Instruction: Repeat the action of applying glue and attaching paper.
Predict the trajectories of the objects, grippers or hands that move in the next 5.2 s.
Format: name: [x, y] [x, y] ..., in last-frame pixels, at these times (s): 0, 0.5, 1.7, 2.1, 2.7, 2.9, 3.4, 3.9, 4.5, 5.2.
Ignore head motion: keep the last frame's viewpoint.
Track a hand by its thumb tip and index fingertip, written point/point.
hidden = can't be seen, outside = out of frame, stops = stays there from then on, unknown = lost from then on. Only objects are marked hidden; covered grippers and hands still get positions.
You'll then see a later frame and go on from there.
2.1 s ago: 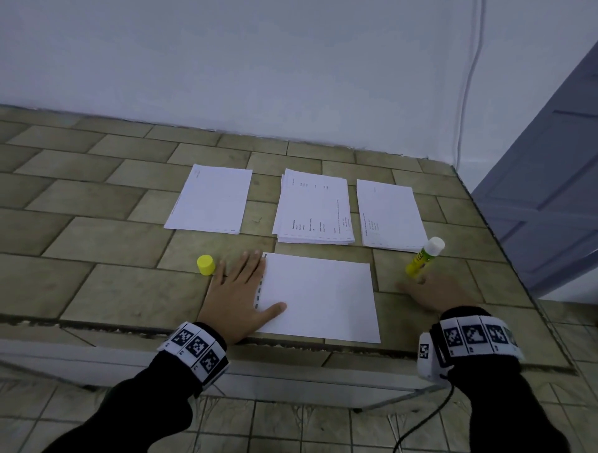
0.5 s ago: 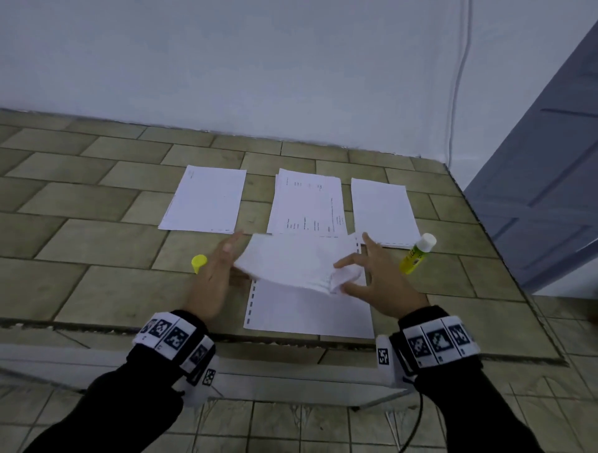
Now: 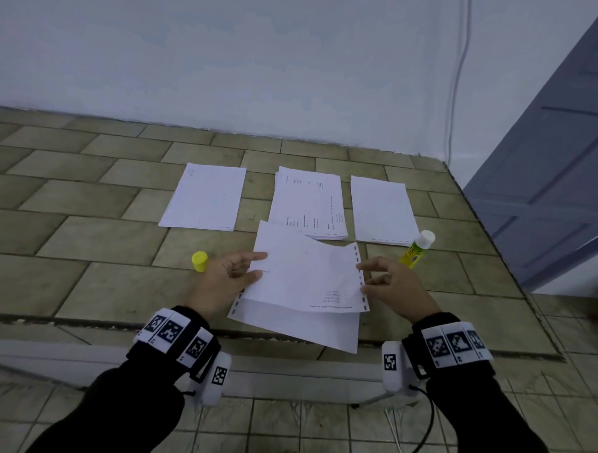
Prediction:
white sheet with printed text block: [305, 273] [301, 278] [304, 273] [311, 284] [312, 291] stops
left hand: [260, 272]/[267, 255] [256, 270]/[263, 256] [264, 281]/[268, 266] [265, 284]/[271, 271] [268, 298]/[271, 282] [268, 299]/[270, 284] [267, 303]/[270, 287] [268, 301]/[269, 278] [277, 282]/[271, 267] [276, 281]/[271, 263]
right hand: [361, 290]/[356, 269] [352, 292]/[347, 272] [350, 296]/[347, 272] [362, 297]/[356, 281] [363, 305]/[359, 287] [363, 308]/[360, 288] [362, 307]/[359, 287] [363, 306]/[355, 287] [288, 299]/[294, 266] [319, 281]/[339, 269]

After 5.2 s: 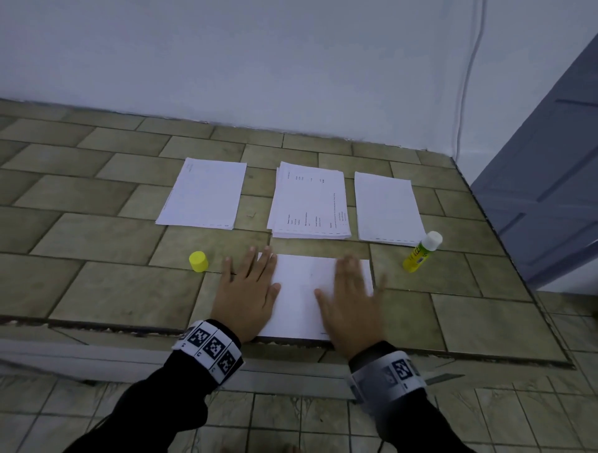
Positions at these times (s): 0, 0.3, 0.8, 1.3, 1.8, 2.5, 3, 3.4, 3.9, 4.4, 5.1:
white sheet with printed text block: [313, 297] [313, 297] [313, 297] [313, 297] [316, 300] [314, 186] [309, 203] stops
white sheet with small corner print: [205, 193] [205, 193] [205, 193] [205, 193] [205, 193] [205, 193] [205, 193] [205, 193] [205, 193] [206, 191] [263, 152]
left hand: [276, 282]/[271, 263] [276, 283]/[271, 263] [278, 281]/[271, 265] [277, 281]/[269, 267] [278, 279]/[269, 265] [281, 279]/[264, 244] [281, 280]/[266, 248] [280, 274]/[271, 243] [220, 203]/[200, 193] [223, 214]/[210, 202] [258, 187]/[255, 164]
right hand: [320, 283]/[341, 270] [309, 296]/[318, 267] [295, 293]/[305, 269] [359, 279]/[369, 260] [358, 270]/[359, 259] [366, 207]/[366, 195] [340, 225]/[342, 220] [338, 222]/[344, 217] [398, 229]/[442, 210] [408, 244]/[418, 243] [405, 253]/[415, 245]

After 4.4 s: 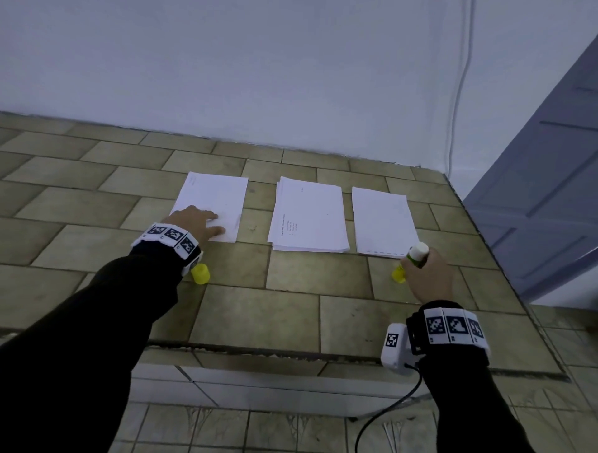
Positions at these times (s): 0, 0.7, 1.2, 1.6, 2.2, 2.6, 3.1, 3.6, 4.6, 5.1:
yellow glue stick: [409, 262] [409, 262] [387, 272] [342, 265] [295, 251] [278, 253] [336, 256] [296, 271] [336, 291] [289, 312]
white sheet with small corner print: [209, 205] [270, 170] [312, 299] [313, 305] [308, 310] stops
left hand: [224, 227]/[212, 215] [263, 201]/[260, 180] [272, 339]/[294, 308] [277, 315]/[265, 274] [275, 314]/[265, 268] [274, 311]/[262, 269] [273, 309]/[259, 275] [278, 315]/[262, 269] [257, 299]/[260, 275] [257, 301]/[258, 278]
right hand: [405, 258]/[415, 256] [402, 266]/[412, 258] [376, 265]/[381, 257] [334, 265]/[347, 258] [282, 261]/[292, 239] [274, 265]/[278, 246] [331, 264]/[333, 254] [289, 283]/[299, 274] [327, 299]/[335, 294] [279, 323]/[283, 311]

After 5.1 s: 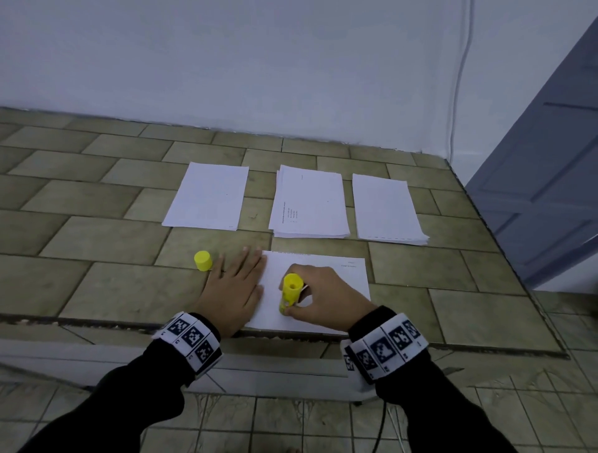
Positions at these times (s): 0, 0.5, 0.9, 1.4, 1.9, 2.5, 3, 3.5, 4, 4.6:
yellow glue stick: [290, 292] [368, 299] [287, 296] [276, 244] [314, 281] [324, 245] [366, 299] [363, 247] [383, 270] [426, 246]
left hand: [259, 286]/[261, 264] [257, 286]/[261, 261] [260, 286]/[260, 263] [258, 288]/[260, 267] [283, 303]/[265, 252] [283, 306]/[264, 253] [283, 306]/[264, 254] [283, 307]/[264, 254] [283, 308]/[263, 253] [281, 303]/[263, 266]
right hand: [281, 306]/[284, 294] [360, 312]/[358, 298] [276, 310]/[276, 291] [276, 260]/[280, 246] [308, 302]/[312, 286] [319, 261]/[325, 255] [355, 313]/[355, 298] [355, 262]/[359, 252] [379, 275]/[378, 263] [416, 252]/[434, 247]

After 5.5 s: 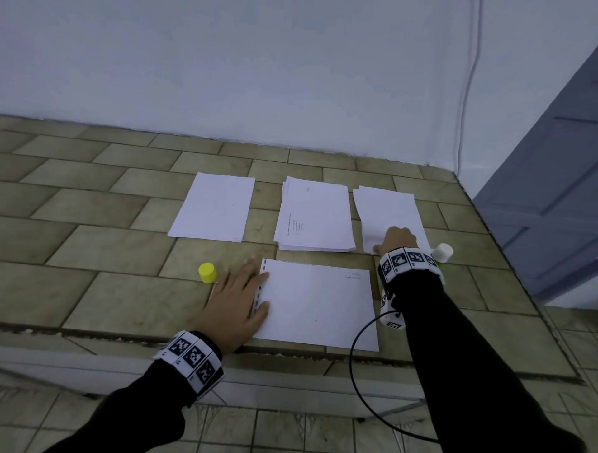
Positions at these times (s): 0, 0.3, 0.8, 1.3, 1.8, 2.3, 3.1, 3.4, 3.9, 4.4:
blank white sheet with punched edge: [389, 217] [385, 216] [310, 244] [315, 280] [313, 297] [315, 302] stops
left hand: [267, 301]/[268, 273] [266, 299]/[266, 267] [241, 264]/[253, 252] [261, 282]/[278, 275] [266, 293]/[270, 289] [270, 306]/[270, 300] [272, 310]/[271, 303] [270, 313]/[271, 305] [271, 315]/[272, 305] [276, 292]/[267, 274]
right hand: [373, 247]/[388, 244] [381, 231]/[388, 231] [347, 271]/[342, 255] [367, 301]/[357, 284] [360, 318]/[359, 302] [363, 325]/[362, 308] [366, 328]/[365, 309] [365, 328]/[365, 309] [365, 327]/[363, 309] [335, 300]/[340, 284]

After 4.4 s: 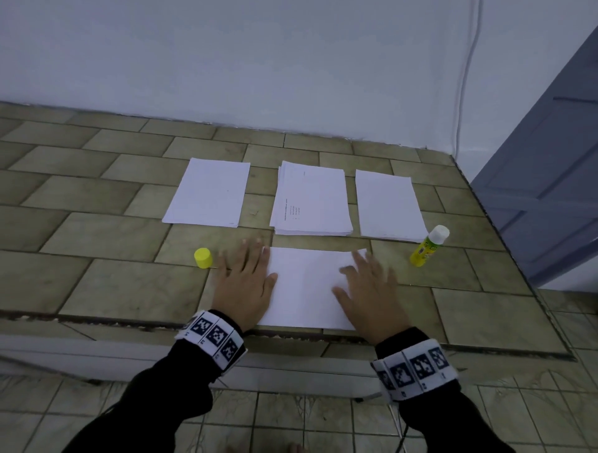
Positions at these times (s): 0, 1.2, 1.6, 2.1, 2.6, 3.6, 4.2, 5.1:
yellow glue stick: [429, 246] [429, 246] [429, 246] [429, 246] [429, 246] [429, 246] [429, 246] [408, 243]
blank white sheet with punched edge: [313, 288] [313, 288] [313, 288] [313, 288] [324, 248] [309, 199] stops
left hand: [273, 276]/[264, 259] [273, 275]/[265, 257] [272, 275]/[265, 258] [274, 269]/[263, 260] [273, 268]/[261, 235] [277, 269]/[263, 242] [259, 234]/[262, 218] [220, 217]/[207, 201]
right hand: [331, 283]/[336, 267] [291, 289]/[295, 258] [360, 276]/[372, 253] [353, 261]/[354, 249] [378, 220]/[376, 224] [342, 216]/[344, 210] [357, 204]/[359, 193] [402, 246]/[413, 236]

